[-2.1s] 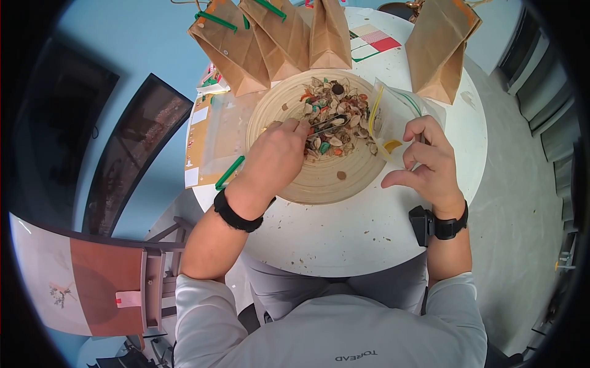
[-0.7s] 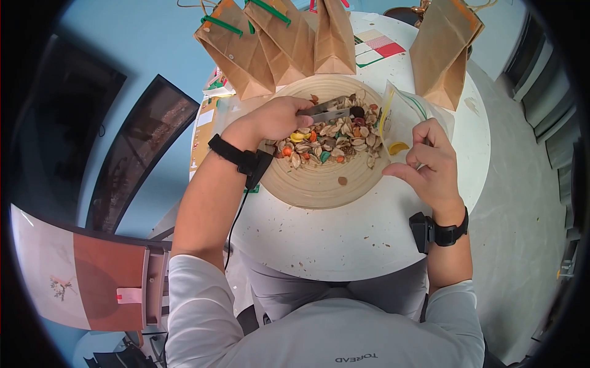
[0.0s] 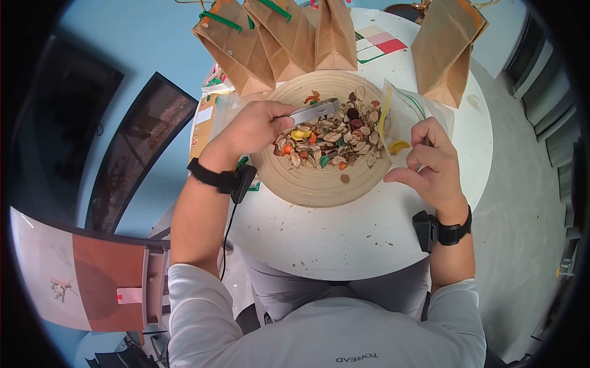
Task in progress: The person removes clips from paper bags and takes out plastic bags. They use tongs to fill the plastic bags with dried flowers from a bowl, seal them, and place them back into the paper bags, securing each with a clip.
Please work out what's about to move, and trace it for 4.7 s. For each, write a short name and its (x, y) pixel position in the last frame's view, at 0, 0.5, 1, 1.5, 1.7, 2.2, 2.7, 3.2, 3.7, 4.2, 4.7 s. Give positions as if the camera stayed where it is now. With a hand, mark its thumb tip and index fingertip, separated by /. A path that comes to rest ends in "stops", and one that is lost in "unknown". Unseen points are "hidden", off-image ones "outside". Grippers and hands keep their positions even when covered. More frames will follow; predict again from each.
metal tongs: (309, 112) (361, 122) (323, 168) (319, 135) (317, 132) (329, 118) (353, 121) (298, 139) (308, 136) (324, 124) (338, 121)
clear zip bag with yellow and green seal: (411, 118) (401, 130) (410, 121) (407, 121) (407, 121) (409, 122) (409, 123) (408, 121) (406, 122) (405, 125) (415, 121)
left hand: (291, 123)/(295, 114) (336, 137)/(349, 115) (300, 179)/(311, 153) (304, 149)/(305, 133) (302, 147)/(306, 129) (302, 134)/(308, 118) (326, 138)/(343, 108) (288, 156)/(288, 135) (292, 146)/(293, 138) (303, 139)/(308, 126) (316, 143)/(323, 111)
right hand: (385, 184)/(417, 171) (388, 192)/(424, 173) (391, 181)/(429, 163) (389, 194)/(425, 169) (386, 193)/(423, 169) (384, 192)/(419, 171) (386, 188)/(423, 169) (391, 186)/(428, 165) (387, 190)/(425, 167) (384, 189)/(419, 169) (391, 175)/(429, 163)

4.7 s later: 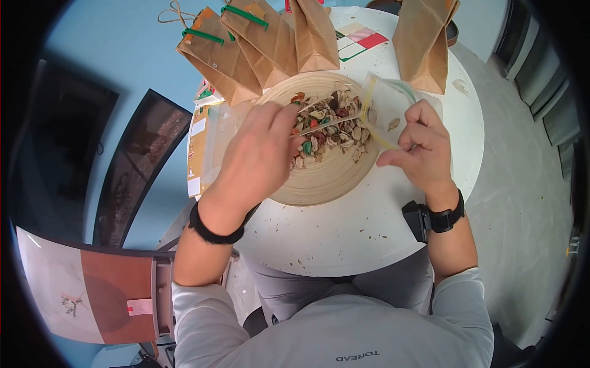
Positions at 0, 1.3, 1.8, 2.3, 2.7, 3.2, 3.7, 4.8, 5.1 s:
metal tongs: (314, 120) (304, 131) (346, 122) (330, 170) (305, 122) (302, 132) (305, 108) (297, 128) (305, 120)
left hand: (296, 143)/(299, 112) (288, 147)/(285, 139) (328, 139)/(331, 120) (316, 188)/(316, 162) (292, 141)/(287, 131) (287, 145)/(288, 136) (285, 124)/(284, 112) (280, 139)/(284, 129) (286, 132)/(290, 120)
right hand: (373, 167)/(411, 151) (369, 178)/(405, 155) (367, 181)/(401, 159) (375, 159)/(414, 146) (371, 172)/(408, 151) (369, 177)/(404, 156) (367, 178)/(401, 158) stops

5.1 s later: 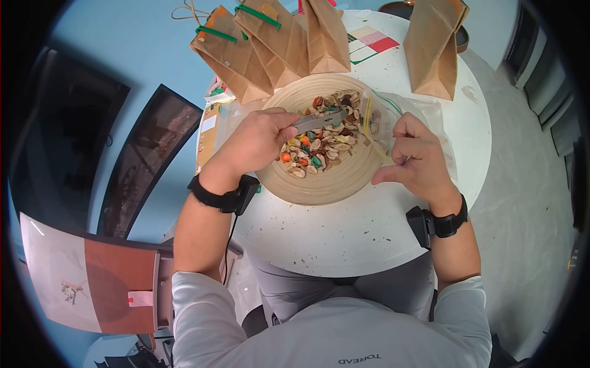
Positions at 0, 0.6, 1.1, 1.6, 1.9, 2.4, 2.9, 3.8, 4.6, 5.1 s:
metal tongs: (314, 121) (305, 127) (298, 139) (300, 139) (308, 128) (320, 127) (319, 130) (318, 124) (253, 145) (285, 158)
left hand: (296, 131)/(300, 120) (286, 153)/(297, 122) (285, 152)/(284, 138) (285, 149)/(287, 140) (287, 144)/(292, 129) (298, 151)/(301, 123) (307, 141)/(304, 125) (297, 142)/(300, 132) (242, 158)/(237, 162) (275, 172)/(273, 165)
right hand: (372, 183)/(404, 164) (375, 182)/(411, 160) (373, 187)/(409, 161) (372, 187)/(406, 162) (372, 186)/(405, 164) (377, 175)/(413, 157) (375, 177)/(412, 157) (372, 180)/(407, 163) (377, 162)/(408, 156) (376, 157)/(407, 154)

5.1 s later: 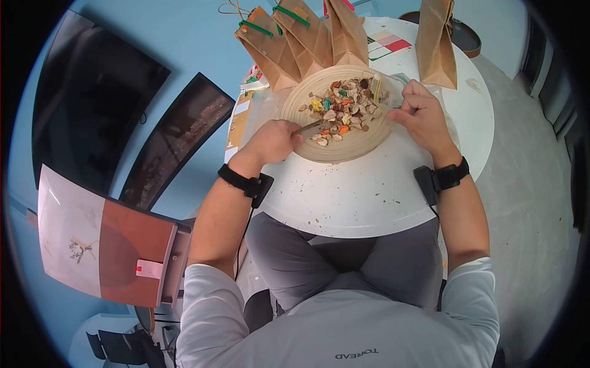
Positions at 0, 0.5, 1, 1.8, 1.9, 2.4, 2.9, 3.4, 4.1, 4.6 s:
metal tongs: (309, 127) (316, 117) (363, 94) (343, 96) (341, 100) (336, 94) (330, 89) (341, 113) (325, 87) (321, 100)
clear zip bag with yellow and green seal: (394, 94) (393, 95) (392, 88) (398, 82) (395, 83) (391, 87) (387, 87) (396, 84) (392, 88) (390, 87)
left hand: (299, 137)/(298, 134) (302, 126)/(302, 119) (348, 104)/(353, 86) (331, 101)/(333, 96) (328, 104)/(332, 98) (319, 104)/(322, 94) (317, 104)/(321, 84) (325, 119)/(325, 115) (319, 95)/(318, 79) (309, 106)/(310, 102)
right hand: (383, 118)/(410, 118) (383, 125)/(409, 121) (381, 143)/(409, 126) (390, 130)/(420, 122) (388, 130)/(418, 121) (381, 142)/(409, 125) (383, 139)/(412, 124) (390, 130)/(418, 120) (383, 140)/(413, 124) (388, 135)/(415, 123)

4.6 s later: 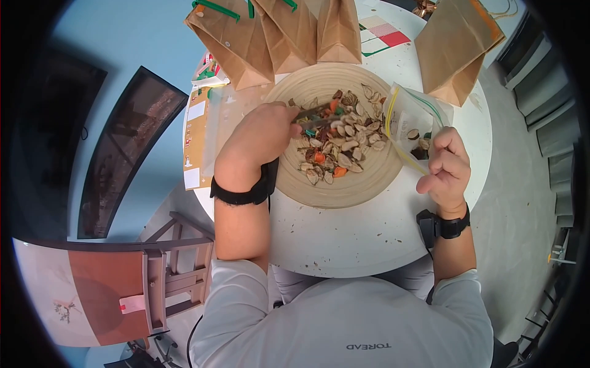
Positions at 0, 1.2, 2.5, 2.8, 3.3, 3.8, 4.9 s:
metal tongs: (312, 118) (331, 142) (381, 124) (331, 166) (317, 142) (328, 127) (299, 140)
left hand: (296, 127)/(295, 119) (310, 153)/(317, 130) (350, 127)/(361, 105) (312, 185)/(314, 154) (305, 158)/(302, 141) (309, 144)/(311, 130) (283, 157)/(281, 142)
right hand: (413, 199)/(436, 172) (404, 194)/(433, 171) (399, 194)/(430, 174) stops

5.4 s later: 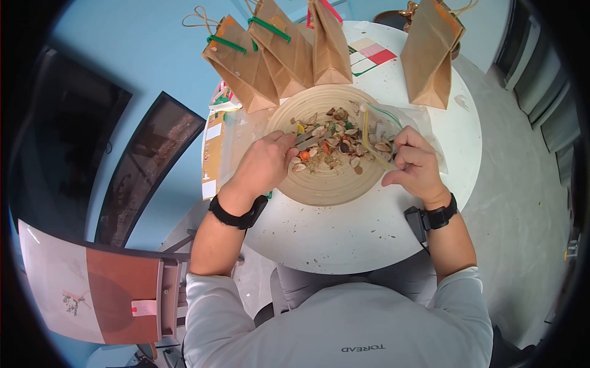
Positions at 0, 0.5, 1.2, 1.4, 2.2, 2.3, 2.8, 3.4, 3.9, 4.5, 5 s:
metal tongs: (308, 140) (332, 135) (326, 135) (323, 136) (315, 141) (313, 143) (320, 148) (352, 131) (338, 175) (323, 139) (326, 133)
clear zip bag with yellow and green seal: (392, 132) (396, 130) (395, 127) (395, 127) (398, 130) (399, 130) (397, 130) (402, 127) (410, 121) (402, 126) (403, 127)
left hand: (295, 152)/(296, 141) (321, 150)/(321, 127) (315, 145)/(313, 136) (314, 144)/(313, 138) (298, 155)/(298, 144) (298, 156)/(297, 145) (306, 157)/(306, 148) (332, 147)/(337, 129) (326, 182)/(331, 161) (311, 151)/(307, 148) (311, 145)/(310, 135)
right hand: (378, 189)/(405, 170) (381, 183)/(409, 167) (383, 187)/(408, 167) (383, 186)/(409, 167) (381, 183)/(408, 166) (381, 182)/(409, 166) (381, 185)/(408, 167) (381, 185)/(407, 168) (391, 172)/(420, 160) (387, 180)/(414, 164) (383, 178)/(413, 163)

